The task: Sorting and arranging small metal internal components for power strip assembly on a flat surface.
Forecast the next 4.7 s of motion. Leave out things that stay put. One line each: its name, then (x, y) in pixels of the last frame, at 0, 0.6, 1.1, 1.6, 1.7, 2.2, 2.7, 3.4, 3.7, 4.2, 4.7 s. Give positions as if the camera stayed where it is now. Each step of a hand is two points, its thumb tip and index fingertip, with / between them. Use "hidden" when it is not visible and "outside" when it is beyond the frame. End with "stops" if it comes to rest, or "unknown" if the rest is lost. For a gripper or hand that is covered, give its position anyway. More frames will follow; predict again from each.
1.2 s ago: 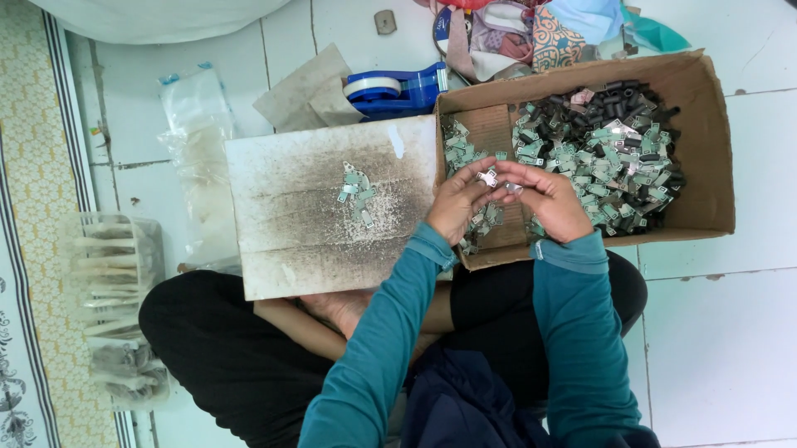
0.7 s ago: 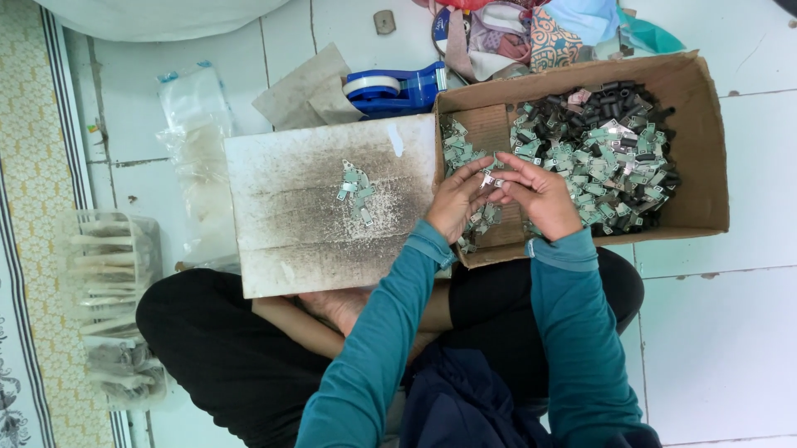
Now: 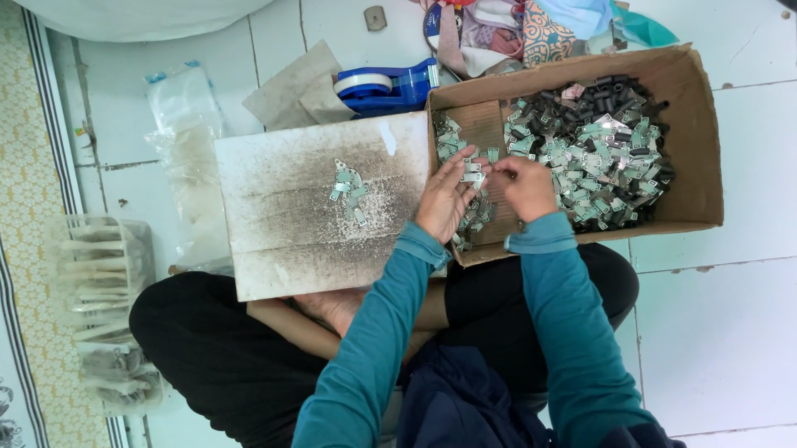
first bunch of small green metal plates: (473, 174) (471, 165) (337, 181) (347, 197) stops
second bunch of small green metal plates: hidden hidden hidden hidden hidden hidden (481, 191) (482, 165) stops
left hand: (460, 163)/(472, 147) (454, 157)/(465, 141) (327, 196)/(335, 168) (413, 171)/(430, 146) (467, 161)/(476, 143) (468, 151)/(467, 140) (463, 150)/(463, 137) (480, 166)/(475, 150) (476, 165)/(475, 149) stops
right hand: (493, 175)/(492, 167) (489, 163)/(490, 158) (377, 193)/(367, 181) (480, 160)/(472, 148) (496, 161)/(494, 145) (463, 199)/(465, 198) (484, 177)/(484, 170) (488, 173)/(486, 143) (487, 163)/(484, 140) (479, 175)/(480, 144) (482, 165)/(481, 141)

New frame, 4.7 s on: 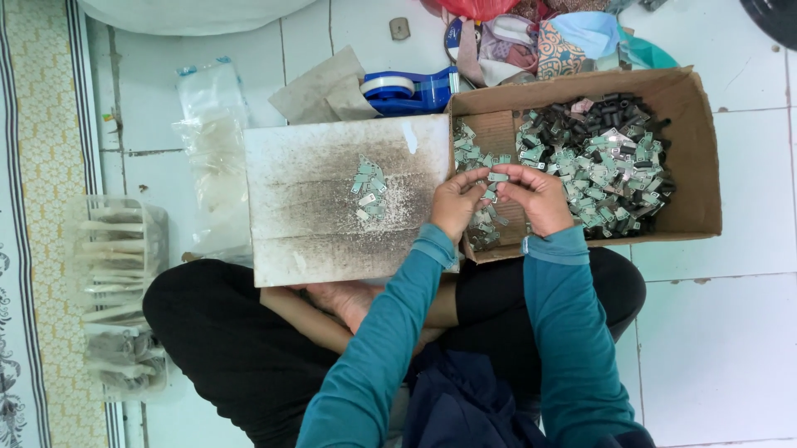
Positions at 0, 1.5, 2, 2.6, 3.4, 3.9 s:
clear plastic bag: hidden (223, 198) (223, 198) (131, 251) (281, 255) (308, 264)
left hand: (485, 185)/(487, 168) (199, 230)/(191, 212) (213, 223)/(206, 212) (90, 274)/(104, 245) (241, 283)/(223, 256) (279, 287)/(284, 244)
right hand: (497, 186)/(497, 165) (228, 243)/(215, 244) (224, 249)/(229, 247) (224, 255)/(227, 226) (296, 283)/(309, 282) (321, 284)/(320, 292)

